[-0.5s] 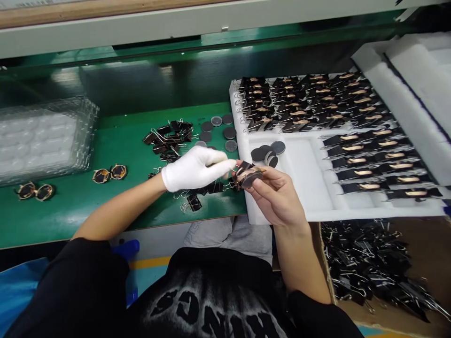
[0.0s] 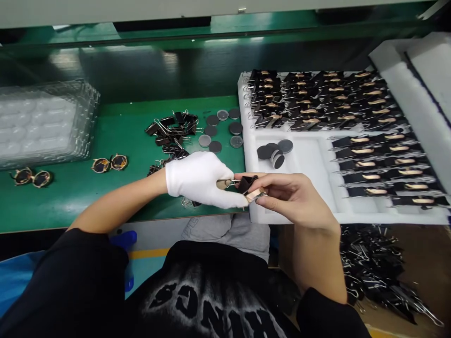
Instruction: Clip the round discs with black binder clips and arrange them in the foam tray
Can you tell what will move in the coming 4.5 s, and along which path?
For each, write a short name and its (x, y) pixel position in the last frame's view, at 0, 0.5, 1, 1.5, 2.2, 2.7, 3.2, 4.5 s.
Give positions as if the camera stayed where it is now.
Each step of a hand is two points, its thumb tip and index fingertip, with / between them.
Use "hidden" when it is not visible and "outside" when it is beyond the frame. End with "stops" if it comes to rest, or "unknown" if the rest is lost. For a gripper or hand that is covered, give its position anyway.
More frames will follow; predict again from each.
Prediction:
gold watch case: (255, 194) (283, 153) (268, 151) (266, 154) (264, 170) (250, 180) (250, 191) (284, 178)
dark round disc: (256, 197) (284, 156) (269, 152) (267, 156) (264, 171) (249, 183) (250, 194) (285, 182)
black binder clip: (246, 184) (249, 160) (249, 160) (251, 163) (260, 183) (263, 184) (267, 191) (300, 178)
black binder clip: hidden hidden hidden hidden (241, 151) (250, 166) (244, 177) (271, 179)
left hand: (245, 200)/(209, 188) (236, 173)/(218, 173) (241, 173)/(219, 176) (239, 172)/(222, 177) (236, 139)/(222, 155) (240, 165)/(231, 165) (236, 184)/(218, 177) (277, 175)/(259, 190)
right hand: (251, 198)/(246, 194) (281, 157)/(281, 152) (269, 151)/(261, 150) (269, 155)/(262, 151) (268, 166)/(263, 165) (243, 186)/(248, 178) (248, 195)/(248, 188) (286, 187)/(289, 179)

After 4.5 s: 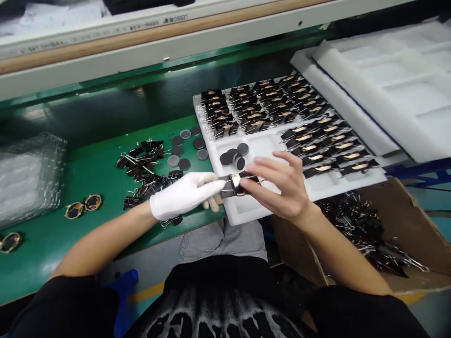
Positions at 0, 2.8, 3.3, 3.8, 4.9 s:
gold watch case: (237, 182) hidden hidden hidden (311, 182)
gold watch case: (93, 203) (93, 203) (93, 203) (95, 209) (176, 153)
dark round disc: hidden (235, 171) (236, 170) (238, 168) (196, 156)
black binder clip: (249, 179) hidden hidden hidden (319, 179)
black binder clip: (228, 186) hidden hidden hidden (300, 185)
left hand: (228, 182)/(221, 198) (127, 210)/(103, 188) (122, 209)/(114, 186) (130, 203)/(123, 194) (190, 146)/(201, 147)

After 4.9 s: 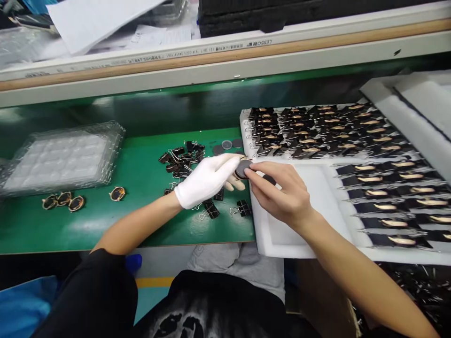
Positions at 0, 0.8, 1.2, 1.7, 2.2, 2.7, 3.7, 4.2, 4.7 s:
gold watch case: (243, 168) (258, 171) (259, 176) (256, 184) (256, 184) (273, 169) (269, 174) (279, 167) (259, 188)
dark round disc: (244, 169) (259, 172) (259, 178) (258, 186) (257, 186) (275, 170) (269, 174) (282, 167) (259, 190)
black binder clip: hidden (217, 194) (233, 172) (248, 173) (247, 171) (248, 175) (255, 179) (278, 177) (257, 200)
black binder clip: hidden hidden hidden hidden hidden hidden (247, 208) (245, 196) (252, 172)
left hand: (244, 160)/(250, 161) (219, 195)/(209, 183) (231, 178)/(215, 183) (245, 198)/(213, 189) (246, 186)/(222, 188) (245, 184)/(220, 190) (251, 190)/(231, 197) (247, 190)/(229, 196) (244, 179)/(235, 180)
right hand: (255, 182)/(242, 178) (260, 171)/(259, 167) (257, 178)/(254, 172) (257, 188)/(256, 177) (255, 186)/(255, 176) (270, 172)/(267, 165) (267, 176)/(261, 169) (280, 153)/(274, 161) (255, 193)/(248, 185)

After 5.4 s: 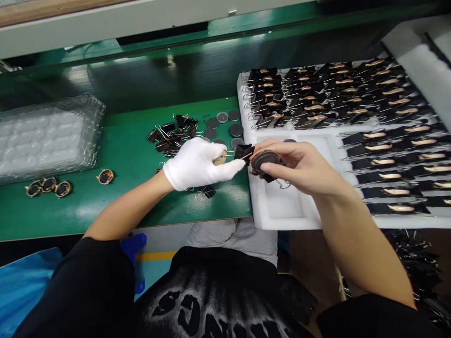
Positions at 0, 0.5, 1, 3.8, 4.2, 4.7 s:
gold watch case: (266, 161) (270, 171) (276, 177) (324, 136) stops
gold watch case: (106, 177) (106, 177) (106, 177) (173, 159) (254, 169) (252, 168)
dark round disc: (266, 163) (271, 172) hidden hidden hidden hidden
dark round disc: hidden hidden hidden (284, 177) (262, 179) (255, 169)
black binder clip: (269, 176) (286, 170) hidden (337, 135) stops
black binder clip: (244, 153) (254, 171) (263, 176) (308, 140) stops
left hand: (241, 163)/(209, 166) (251, 179)/(222, 184) (258, 164)/(241, 190) (184, 169)/(165, 122) (253, 176)/(274, 139) (239, 169)/(241, 141)
right hand: (256, 168)/(253, 165) (262, 180)/(259, 171) (279, 181)/(266, 183) (279, 186)/(283, 172) (266, 180)/(261, 167) (258, 167)/(257, 161)

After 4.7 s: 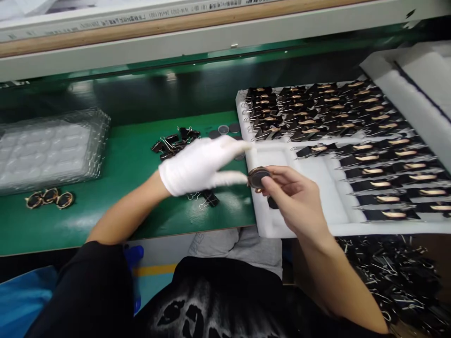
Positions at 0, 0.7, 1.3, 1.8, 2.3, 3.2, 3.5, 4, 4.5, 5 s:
gold watch case: (259, 178) (266, 185) (269, 189) (292, 165) (283, 163) (307, 168) (297, 169) (303, 176) (278, 204) (274, 211)
dark round disc: (260, 178) (267, 184) (269, 192) (292, 167) (280, 164) (311, 169) (301, 171) (301, 177) (269, 206) (271, 212)
black binder clip: hidden hidden (256, 179) (257, 171) (261, 166) (299, 184) (293, 186) (293, 194) (274, 221) (289, 214)
black binder clip: hidden hidden hidden hidden hidden (213, 199) (210, 201) (205, 205) (260, 184) (260, 190)
left hand: (245, 179)/(245, 152) (221, 157)/(211, 159) (263, 194)/(222, 187) (253, 183)/(226, 182) (256, 175)/(238, 183) (201, 198)/(200, 183) (203, 225)/(203, 204) (196, 207)/(192, 198) (256, 168)/(232, 187) (256, 201)/(223, 192)
right hand: (262, 177)/(261, 171) (268, 182)/(264, 179) (266, 190)/(262, 183) (291, 166)/(283, 163) (286, 160)/(276, 161) (325, 156)/(309, 165) (310, 158)/(296, 165) (310, 168)/(296, 173) (268, 206)/(258, 198) (266, 213)/(259, 208)

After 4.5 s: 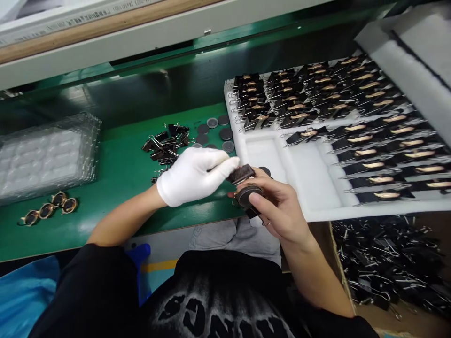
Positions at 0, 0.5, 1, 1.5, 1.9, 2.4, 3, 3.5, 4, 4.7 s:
gold watch case: (249, 193) (251, 200) (268, 183) (267, 187) (263, 183) (275, 197) (268, 187) (288, 182) (333, 176) (329, 133)
dark round disc: (249, 196) (252, 202) (269, 184) (268, 188) (264, 187) hidden hidden hidden hidden hidden
black binder clip: (254, 210) (269, 202) (285, 183) (284, 187) (281, 184) (292, 195) (286, 184) (299, 179) (352, 182) (349, 132)
black binder clip: (242, 175) (243, 181) (250, 184) (251, 190) (248, 187) (256, 198) (250, 191) (274, 183) (311, 175) (311, 134)
left hand: (235, 159)/(214, 180) (239, 192)/(206, 186) (243, 191)/(215, 195) (244, 193)/(216, 198) (242, 196)/(218, 193) (250, 220)/(220, 196) (250, 207)/(221, 193) (278, 182)/(256, 200) (323, 182)/(301, 187) (322, 141)/(301, 140)
right hand: (248, 196)/(239, 189) (247, 203)/(241, 199) (260, 190)/(257, 185) (261, 194)/(256, 192) (261, 193)/(254, 183) (274, 203)/(265, 202) (266, 194)/(264, 190) (287, 194)/(296, 198) (324, 187)/(328, 168) (385, 182)/(448, 158)

